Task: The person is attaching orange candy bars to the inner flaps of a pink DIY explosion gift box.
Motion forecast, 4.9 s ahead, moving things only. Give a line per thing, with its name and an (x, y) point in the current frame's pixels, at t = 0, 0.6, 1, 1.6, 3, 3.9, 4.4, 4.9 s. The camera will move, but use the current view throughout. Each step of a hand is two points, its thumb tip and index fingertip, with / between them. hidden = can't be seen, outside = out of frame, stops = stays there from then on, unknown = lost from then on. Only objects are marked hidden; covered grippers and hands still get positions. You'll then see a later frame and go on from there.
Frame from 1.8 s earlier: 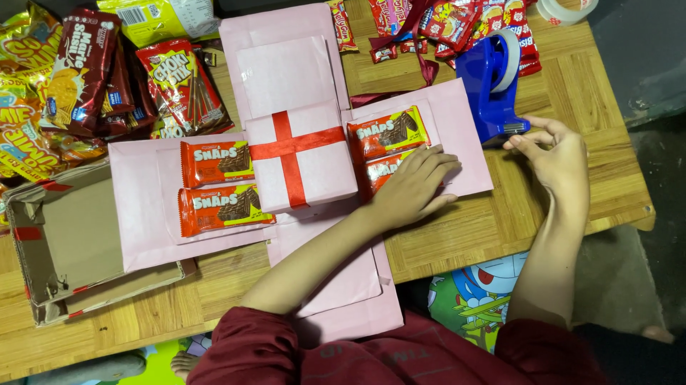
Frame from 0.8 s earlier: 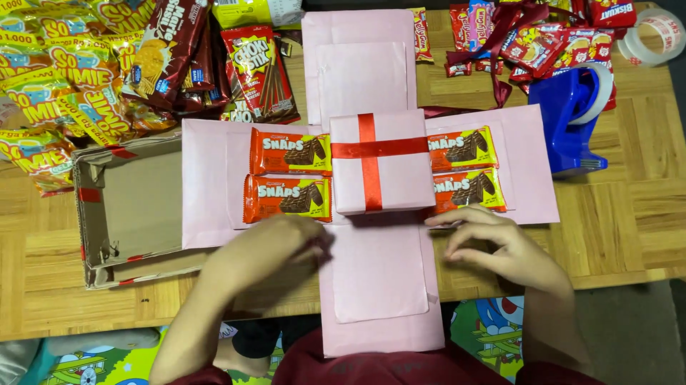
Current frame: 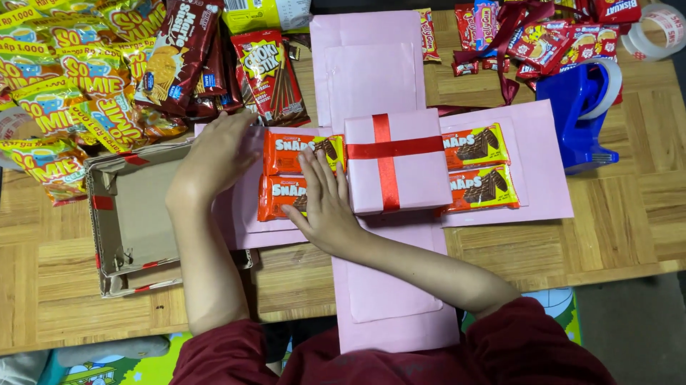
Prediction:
piece of clear tape: (303, 153) (296, 157) (288, 193) (293, 188) (292, 185) (289, 186) (287, 191) hidden
left hand: (255, 158)/(257, 115) (277, 201)/(285, 138) (279, 200)/(285, 144) (283, 202)/(288, 139) stops
right hand: (284, 204)/(301, 155) (281, 209)/(293, 161) (291, 201)/(287, 197) (302, 189)/(306, 157) (300, 204)/(292, 176) (282, 220)/(282, 184) (281, 225)/(284, 192) (282, 226)/(281, 193)

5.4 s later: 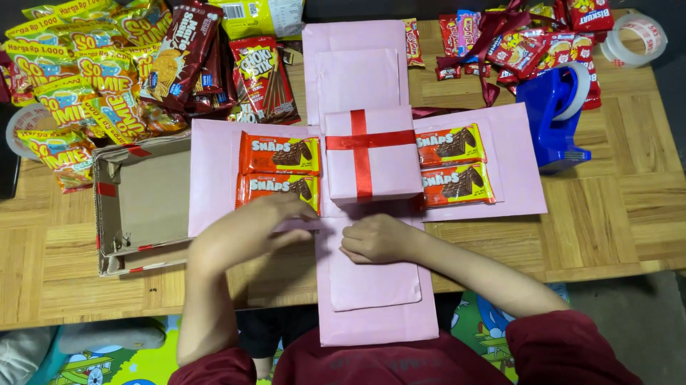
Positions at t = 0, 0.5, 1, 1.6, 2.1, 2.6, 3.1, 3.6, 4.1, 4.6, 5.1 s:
piece of clear tape: hidden hidden (573, 145) (568, 175) (564, 190) (478, 208) (303, 248) (287, 231) (284, 213) (291, 206) (288, 207)
left hand: (312, 236)/(314, 220) (440, 264)/(448, 249) (463, 232)/(471, 216) (463, 237)/(472, 221) (453, 241)/(461, 231) (343, 251)/(351, 250) (301, 184)/(298, 144) (295, 179)/(296, 147) (290, 176)/(290, 151) stops
right hand: (343, 248)/(352, 245) (545, 156)/(537, 166) (581, 144)/(603, 126) (572, 170)/(587, 154) (571, 183)/(591, 153) (484, 211)/(485, 210) (324, 264)/(312, 253) (311, 241)/(293, 230) (288, 218)/(283, 212) (290, 208)/(295, 189) (289, 211)/(288, 210)

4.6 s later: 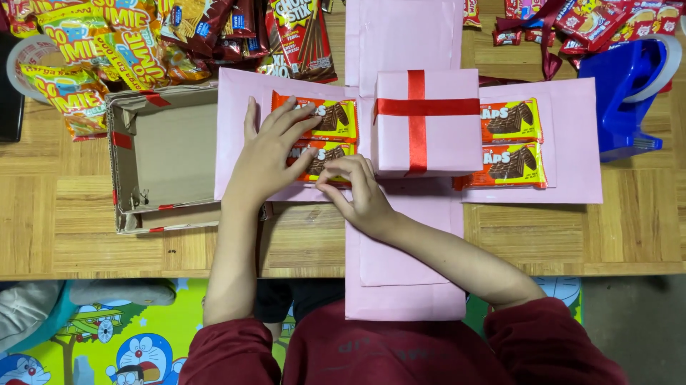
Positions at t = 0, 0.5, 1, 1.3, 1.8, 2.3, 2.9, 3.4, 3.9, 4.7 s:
left hand: (317, 150)/(319, 122) (318, 149)/(320, 121) (318, 150)/(321, 121) (317, 150)/(322, 121) (317, 151)/(320, 121) (317, 151)/(319, 122) (316, 151)/(318, 121) (315, 153)/(319, 122) (316, 152)/(319, 119) (460, 251)/(450, 239)
right hand: (319, 185)/(326, 164) (318, 189)/(317, 188) (319, 179)/(319, 157) (319, 172)/(319, 152) (318, 178)/(311, 164) (308, 184)/(309, 162) (321, 191)/(322, 185) (323, 194)/(315, 187) (321, 216)/(314, 195) (461, 216)/(460, 215)

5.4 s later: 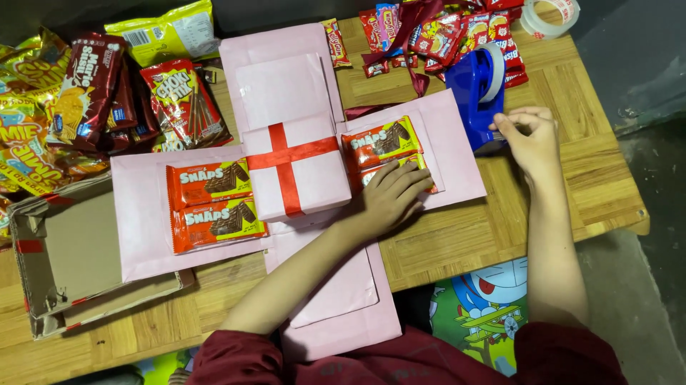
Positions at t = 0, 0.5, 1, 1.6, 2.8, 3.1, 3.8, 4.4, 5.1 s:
piece of clear tape: (493, 122) (498, 148) (495, 160) (385, 231) (269, 248) (195, 173) (220, 140) (220, 139) (210, 129)
left hand: (426, 200)/(429, 178) (423, 199)/(426, 179) (424, 197)/(427, 178) (376, 222)/(388, 203) (255, 255)/(252, 241) (193, 186)/(189, 162) (206, 149)/(212, 138) (218, 157)/(217, 136) (207, 142)/(207, 124)
right hand: (495, 120)/(495, 126) (498, 146)/(502, 150) (495, 162)/(503, 163) (403, 236)/(394, 234) (312, 283)/(294, 274) (240, 289)/(221, 265) (202, 249)/(196, 199) (202, 250)/(192, 201) (201, 251)/(189, 203)

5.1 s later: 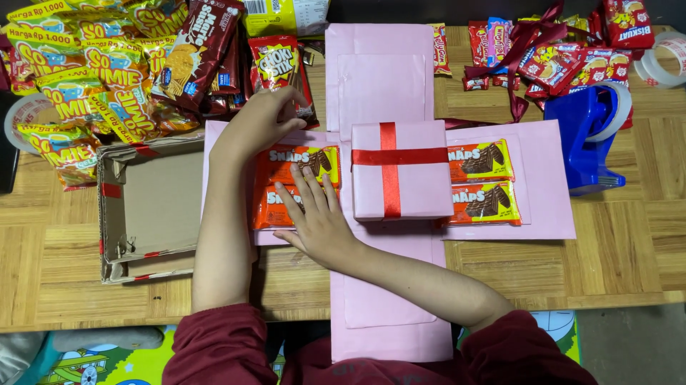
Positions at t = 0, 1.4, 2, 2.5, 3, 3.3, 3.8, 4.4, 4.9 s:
piece of clear tape: (304, 113) (311, 136) (305, 136) (299, 131) (303, 143) stops
left hand: (300, 126)/(302, 108) (306, 130)/(308, 127) (300, 128)/(303, 125) (294, 120)/(301, 117) (301, 145)/(302, 134) stops
right hand: (273, 231)/(275, 182) (273, 231)/(276, 182) (274, 231)/(275, 182) (274, 231)/(275, 181) (274, 231)/(275, 181) (274, 230)/(275, 181) (274, 231)/(275, 182) (276, 226)/(279, 180) (314, 234)/(291, 221)

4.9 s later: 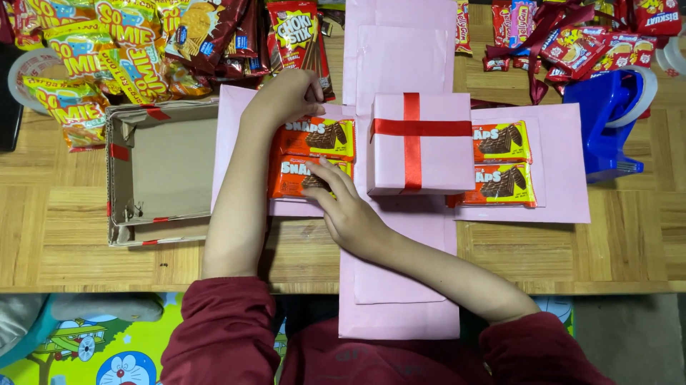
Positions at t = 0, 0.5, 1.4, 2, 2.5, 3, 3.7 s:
right hand: (329, 207)/(308, 192) (329, 218)/(313, 200) (305, 192)/(311, 188) (308, 194)/(314, 190) (306, 196)/(316, 191) (311, 196)/(312, 189) (302, 194)/(312, 194)

